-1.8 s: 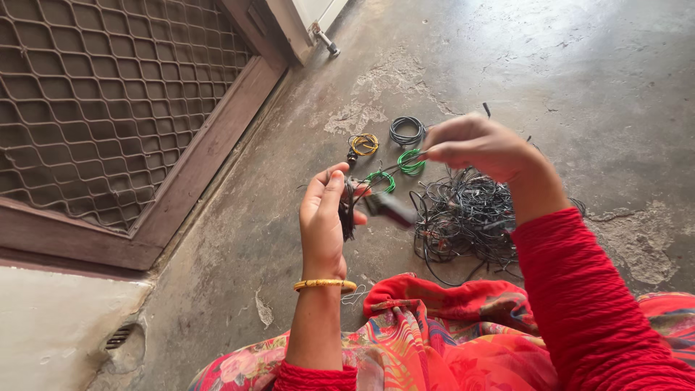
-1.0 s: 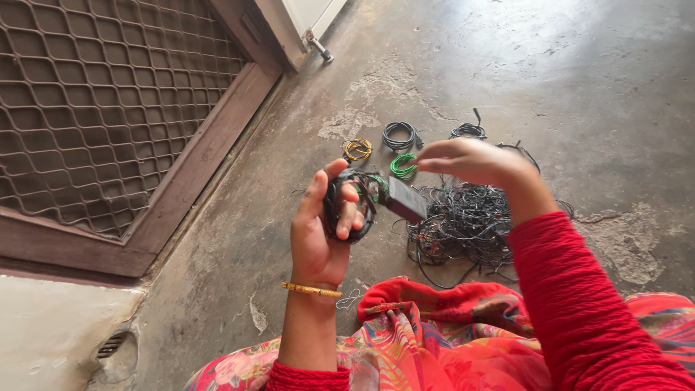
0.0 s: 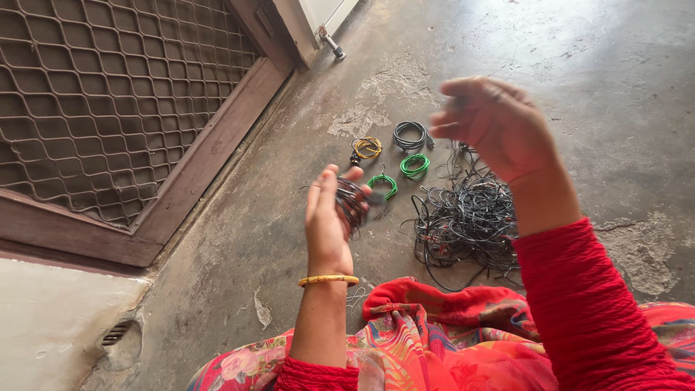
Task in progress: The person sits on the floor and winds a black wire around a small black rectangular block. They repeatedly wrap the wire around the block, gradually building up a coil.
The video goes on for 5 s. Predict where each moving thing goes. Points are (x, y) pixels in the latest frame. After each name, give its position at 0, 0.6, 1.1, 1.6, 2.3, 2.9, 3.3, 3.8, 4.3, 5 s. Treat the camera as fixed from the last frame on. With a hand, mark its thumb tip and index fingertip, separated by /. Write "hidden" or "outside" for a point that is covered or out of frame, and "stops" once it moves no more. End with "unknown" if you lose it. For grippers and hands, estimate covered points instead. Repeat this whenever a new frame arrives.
black power adapter with black cord: (358, 200) (408, 193) (431, 228) (360, 191) (420, 220) (344, 200) (346, 182) (402, 195) (374, 291) (383, 239)
left hand: (326, 175)/(335, 169) (321, 177)/(348, 183) (353, 181)/(381, 193) (314, 180)/(326, 169) (324, 180)/(368, 189) (315, 181)/(326, 171) (273, 185)/(295, 184) (331, 181)/(379, 197) (403, 220)/(399, 215) (374, 191)/(374, 189)
right hand: (476, 87)/(452, 95) (429, 165)/(425, 162) (407, 167)/(399, 185) (455, 163)/(454, 167) (390, 180)/(383, 200) (457, 135)/(439, 129) (468, 164)/(467, 160) (484, 163)/(488, 160) (546, 136)/(547, 137) (388, 181)/(377, 212)

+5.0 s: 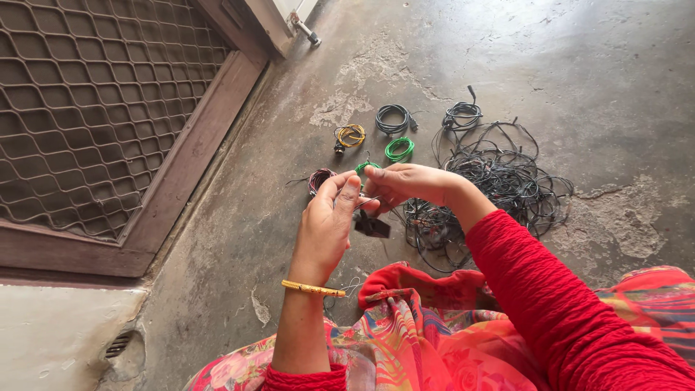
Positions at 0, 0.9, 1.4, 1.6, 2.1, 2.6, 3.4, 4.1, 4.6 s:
black power adapter with black cord: (371, 226) (322, 182) (382, 207) (408, 201) (398, 232) (372, 166) (377, 216) (379, 219) (368, 232)
left hand: (354, 179)/(357, 176) (297, 161)/(290, 148) (296, 165)/(340, 156) (316, 168)/(363, 164) (340, 170)/(362, 169) (301, 175)/(313, 155) (299, 146)/(317, 123) (272, 140)/(279, 102) (257, 148)/(266, 102)
right hand: (372, 167)/(365, 199) (384, 189)/(377, 186) (416, 189)/(404, 180) (381, 177)/(371, 177) (382, 188)/(384, 196) (458, 119)/(458, 117) (392, 219)/(376, 198) (359, 210)/(357, 206) (362, 195)/(357, 190)

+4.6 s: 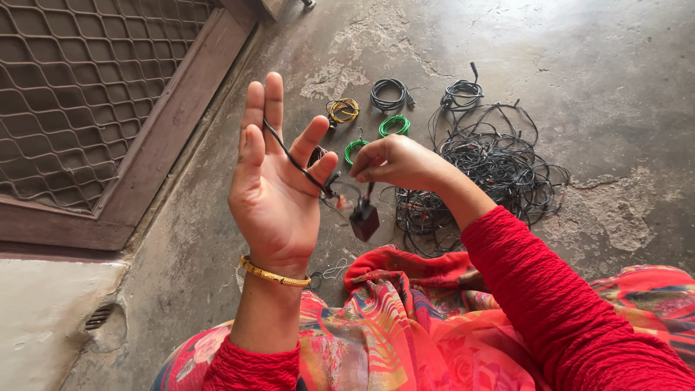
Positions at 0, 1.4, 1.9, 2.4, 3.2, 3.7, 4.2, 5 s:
black power adapter with black cord: (364, 220) (358, 184) (357, 207) (278, 158) (339, 166) (364, 187) (336, 177) (324, 171)
left hand: (246, 131)/(257, 81) (345, 150)/(372, 160) (370, 187)/(378, 185) (264, 129)/(267, 117) (356, 154)/(362, 136) (344, 157)/(386, 141) (328, 156)/(350, 134) (299, 148)/(327, 127)
right hand: (359, 181)/(354, 176) (359, 146)/(353, 155) (372, 145)/(354, 144) (332, 184)/(325, 200) (394, 142)/(385, 130) (374, 121)/(367, 123) (375, 130)/(346, 122) (348, 149)/(342, 138)

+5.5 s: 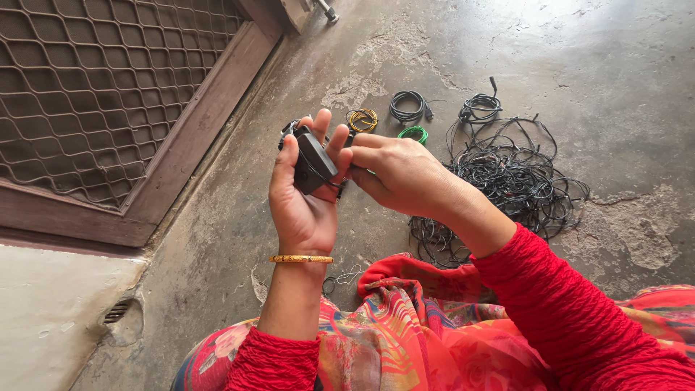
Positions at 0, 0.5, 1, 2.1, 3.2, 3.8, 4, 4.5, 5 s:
black power adapter with black cord: (311, 162) (298, 159) (307, 151) (318, 176) (333, 204) (316, 190) (322, 203) (334, 206) (291, 168)
left hand: (285, 140)/(304, 120) (272, 139)/(287, 117) (326, 140)/(327, 129) (281, 148)/(331, 127) (304, 167)/(364, 155) (286, 156)/(340, 145) (295, 168)/(357, 159) (316, 172)/(368, 173) (257, 140)/(302, 124)
right hand: (349, 177)/(351, 168) (348, 194)/(344, 181) (376, 249)/(365, 237) (364, 159)/(348, 144) (350, 169)/(341, 164) (399, 115)/(386, 121) (388, 133)/(379, 133) (417, 94)/(407, 97) (396, 156)/(392, 155)

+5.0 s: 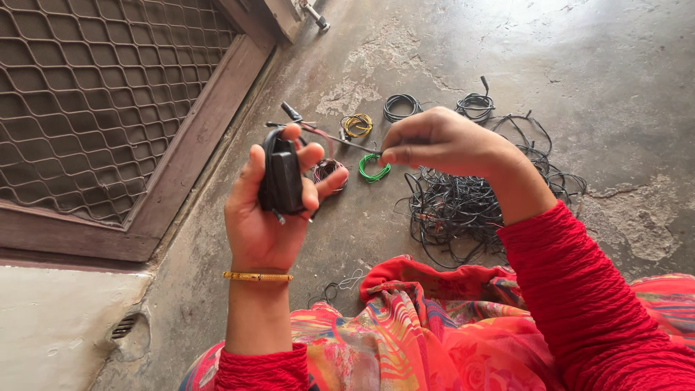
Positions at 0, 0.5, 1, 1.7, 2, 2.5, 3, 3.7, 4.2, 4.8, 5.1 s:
black power adapter with black cord: (282, 177) (285, 162) (266, 150) (361, 185) (375, 207) (378, 200) (385, 201) (405, 216) (399, 204) (294, 137) (266, 127)
left hand: (247, 152)/(291, 133) (249, 145)/(281, 121) (237, 145)/(251, 113) (366, 177)/(378, 148) (367, 190)/(402, 165) (388, 205)/(402, 163) (373, 203)/(404, 165) (365, 195)/(410, 174) (366, 176)/(431, 186) (276, 151)/(322, 124) (259, 140)/(297, 117)
right hand: (387, 159)/(383, 159) (365, 196)/(365, 191) (347, 225)/(338, 219) (405, 175)/(399, 161) (409, 122)/(406, 111) (393, 129)/(378, 136) (383, 135)/(375, 141) (371, 141)/(363, 146) (359, 140)/(354, 141) (365, 155)/(370, 157) (365, 184)/(368, 182)

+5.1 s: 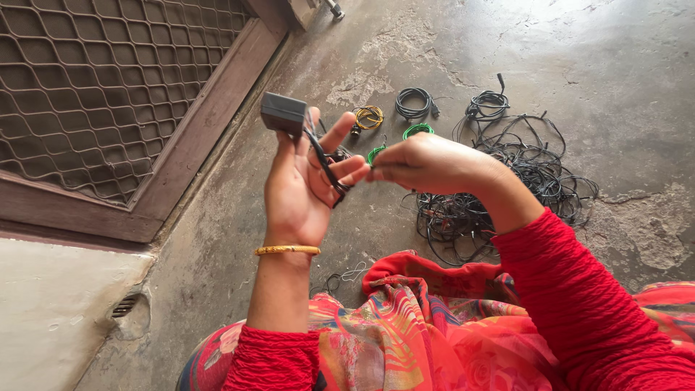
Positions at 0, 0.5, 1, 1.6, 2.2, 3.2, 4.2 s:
black power adapter with black cord: (285, 114) (348, 130) (427, 159) (382, 118) (277, 110) (431, 142) (377, 102)
left hand: (278, 126)/(316, 106) (334, 139)/(353, 134) (390, 170)/(418, 182) (363, 151)/(396, 148) (309, 134)/(317, 111) (418, 186)/(412, 227) (381, 166)/(416, 146)
right hand: (380, 177)/(382, 176) (383, 239)/(385, 231) (424, 116)/(424, 109) (397, 142)/(389, 147) (382, 249)/(369, 243) (453, 113)/(453, 99) (420, 115)/(410, 114)

